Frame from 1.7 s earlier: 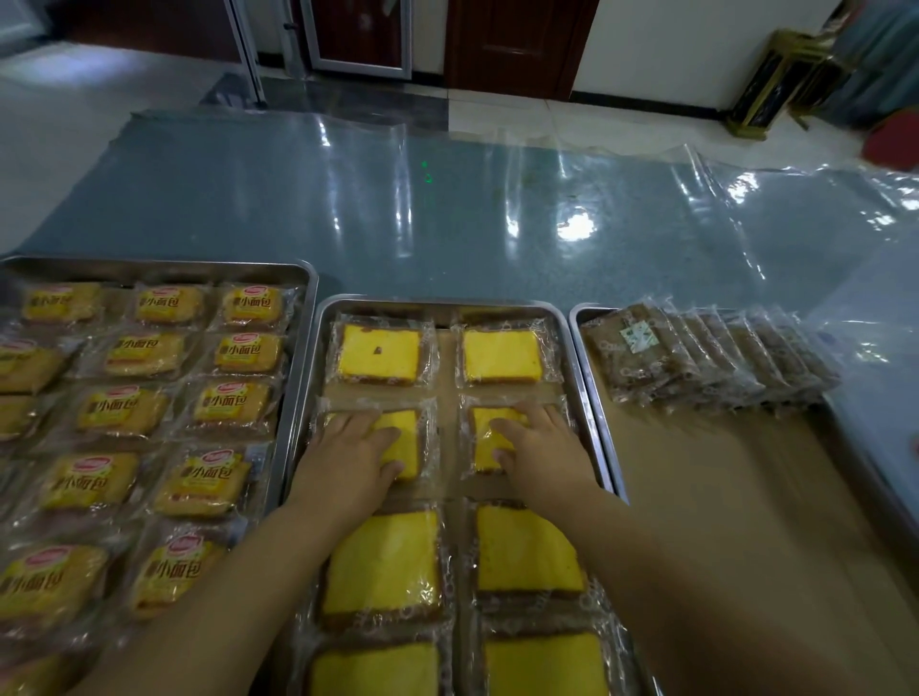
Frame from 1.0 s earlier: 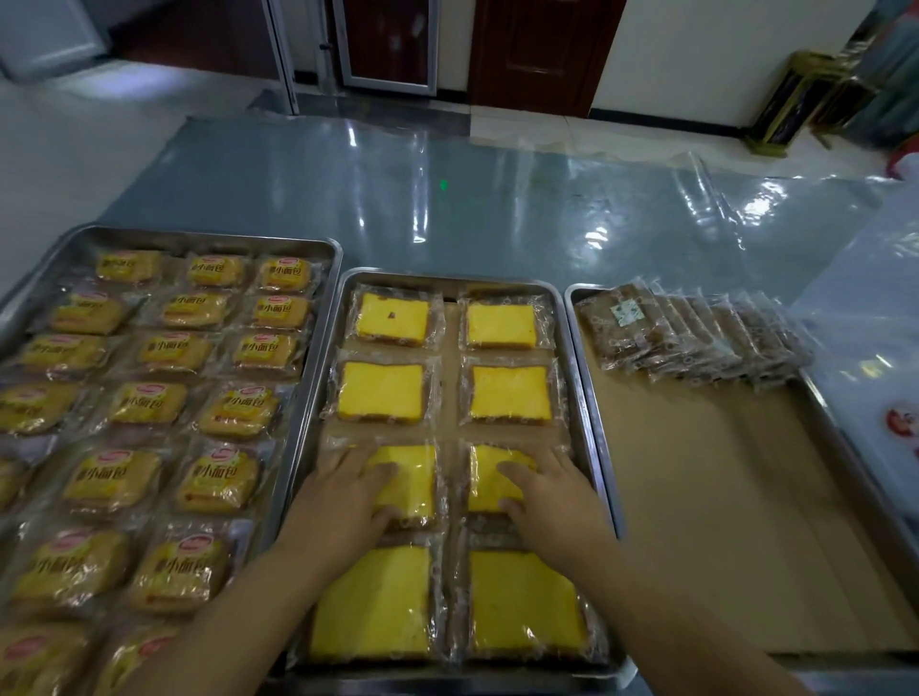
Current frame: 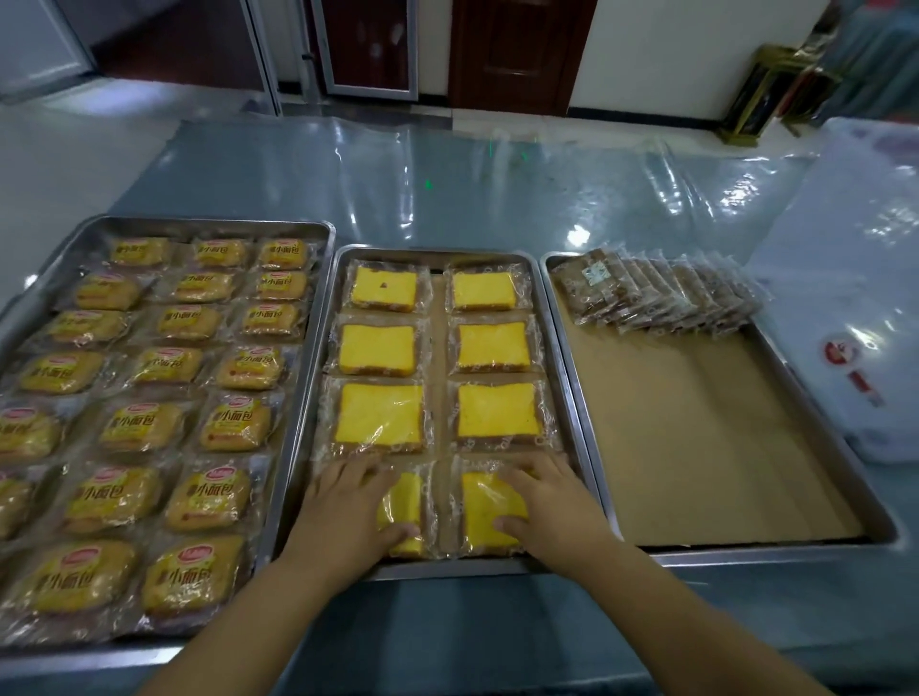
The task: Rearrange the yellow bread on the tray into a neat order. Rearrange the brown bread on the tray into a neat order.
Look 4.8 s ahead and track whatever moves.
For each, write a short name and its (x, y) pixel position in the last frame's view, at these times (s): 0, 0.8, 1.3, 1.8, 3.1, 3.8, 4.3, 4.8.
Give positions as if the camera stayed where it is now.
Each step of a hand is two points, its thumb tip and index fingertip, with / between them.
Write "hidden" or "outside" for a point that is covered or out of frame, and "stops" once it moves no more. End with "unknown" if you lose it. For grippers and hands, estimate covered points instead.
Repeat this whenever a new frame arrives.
wrapped yellow bread slice: (373, 512) (323, 519) stops
wrapped yellow bread slice: (505, 509) (505, 490) stops
wrapped brown bread slice: (587, 283) (587, 283) (591, 280) (588, 289) (640, 489) (645, 507) stops
wrapped brown bread slice: (619, 287) (619, 287) (631, 284) (638, 288) (773, 486) (790, 495) stops
wrapped brown bread slice: hidden hidden hidden (656, 279) (656, 279) (656, 279) (628, 290) (632, 316)
left hand: (419, 518)/(403, 458) (571, 377)/(556, 360) (621, 311)/(609, 279) (610, 298)/(609, 270) (702, 496)/(673, 440) (658, 358)/(647, 351) (623, 279)/(604, 254) (621, 312)/(598, 292)
right hand: (491, 513)/(491, 458) (671, 381)/(672, 370) (664, 288)/(662, 275) (667, 289)/(665, 289) (775, 498)/(749, 443) (719, 338)/(718, 331) (670, 295)/(674, 295) (672, 299)/(680, 290)

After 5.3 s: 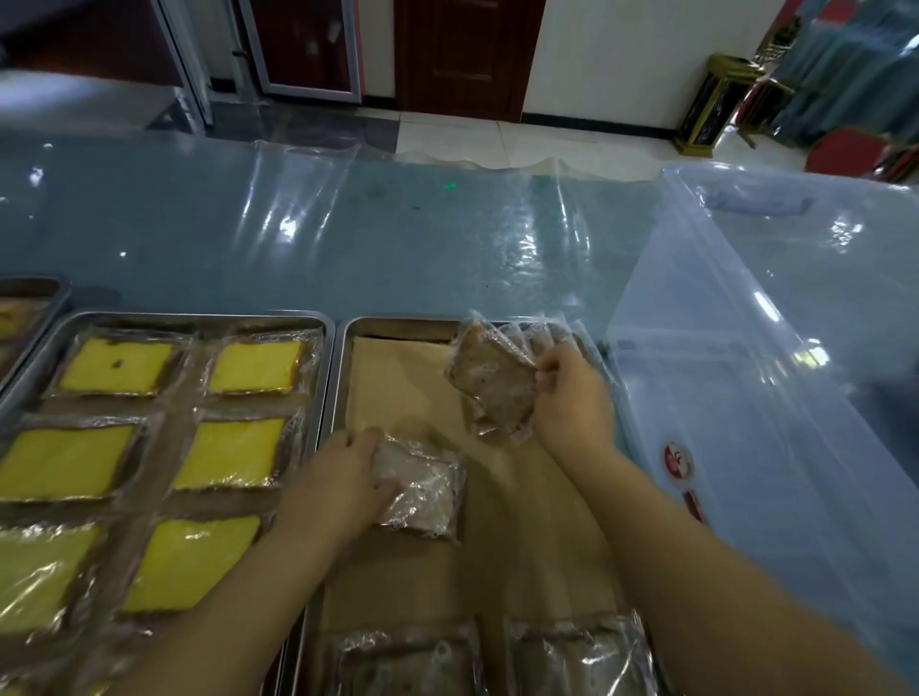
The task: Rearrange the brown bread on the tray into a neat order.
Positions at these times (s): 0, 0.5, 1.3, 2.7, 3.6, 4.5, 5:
wrapped brown bread slice: (414, 487) (410, 519) (410, 566) (404, 573) stops
wrapped brown bread slice: (494, 376) (542, 509) (555, 567) stops
wrapped brown bread slice: (507, 365) (507, 365) (507, 365) (424, 437) (420, 465) stops
wrapped brown bread slice: (541, 359) (541, 359) (541, 359) (505, 368) (424, 378) (410, 367) (405, 363)
wrapped brown bread slice: (565, 359) (565, 359) (565, 359) (565, 359) (535, 358) (530, 376) (532, 382)
left hand: (399, 478)/(380, 428) (425, 528)/(428, 490) (436, 506)/(428, 486) (411, 450)/(412, 436) (402, 397)/(413, 380) (415, 389)/(426, 365) (457, 461)/(463, 420)
right hand: (556, 381)/(538, 372) (582, 496)/(561, 455) (548, 474)/(545, 461) (546, 371)/(536, 361) (504, 385)/(506, 363) (554, 371)/(569, 353) (556, 383)/(559, 372)

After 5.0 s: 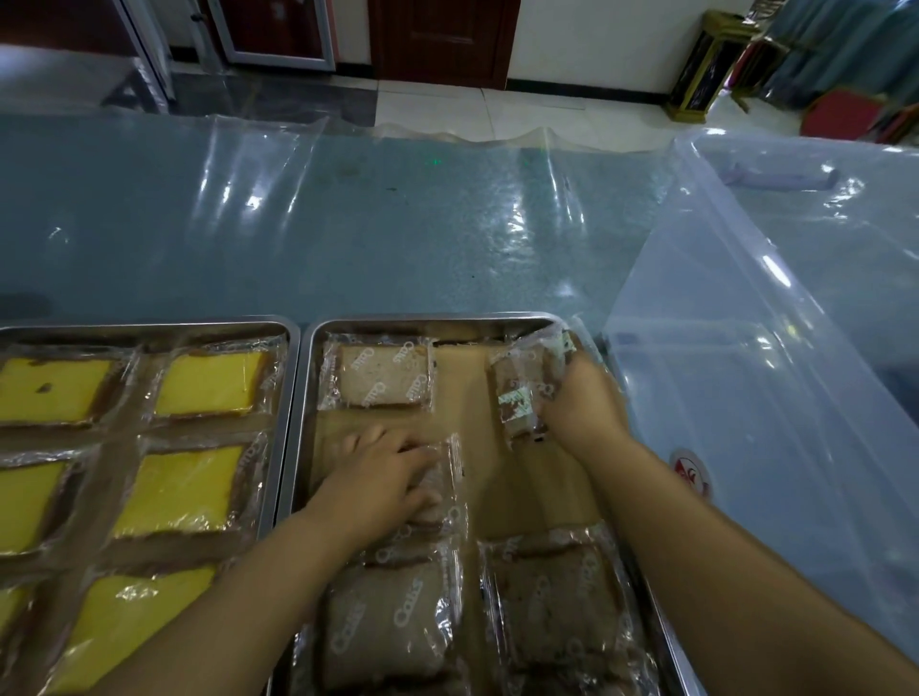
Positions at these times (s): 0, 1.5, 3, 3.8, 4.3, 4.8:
wrapped brown bread slice: outside outside outside outside outside (565, 690)
wrapped brown bread slice: (557, 603) (557, 603) (557, 603) (557, 603) (550, 584) (560, 602)
wrapped brown bread slice: (402, 491) (393, 487) (393, 488) (382, 476) (381, 484) (381, 484)
wrapped brown bread slice: (526, 387) (535, 495) (525, 501) (529, 466) stops
wrapped brown bread slice: (572, 353) (521, 348) (509, 367) stops
left hand: (443, 487)/(448, 437) (399, 411)/(399, 389) (419, 493)/(411, 457) (414, 522)/(410, 480) (430, 638)/(417, 569) outside/(428, 662)
right hand: (553, 391)/(556, 378) (547, 361)/(540, 348) (511, 504)/(498, 469) (526, 505)/(518, 479) (528, 619)/(522, 567) outside/(551, 655)

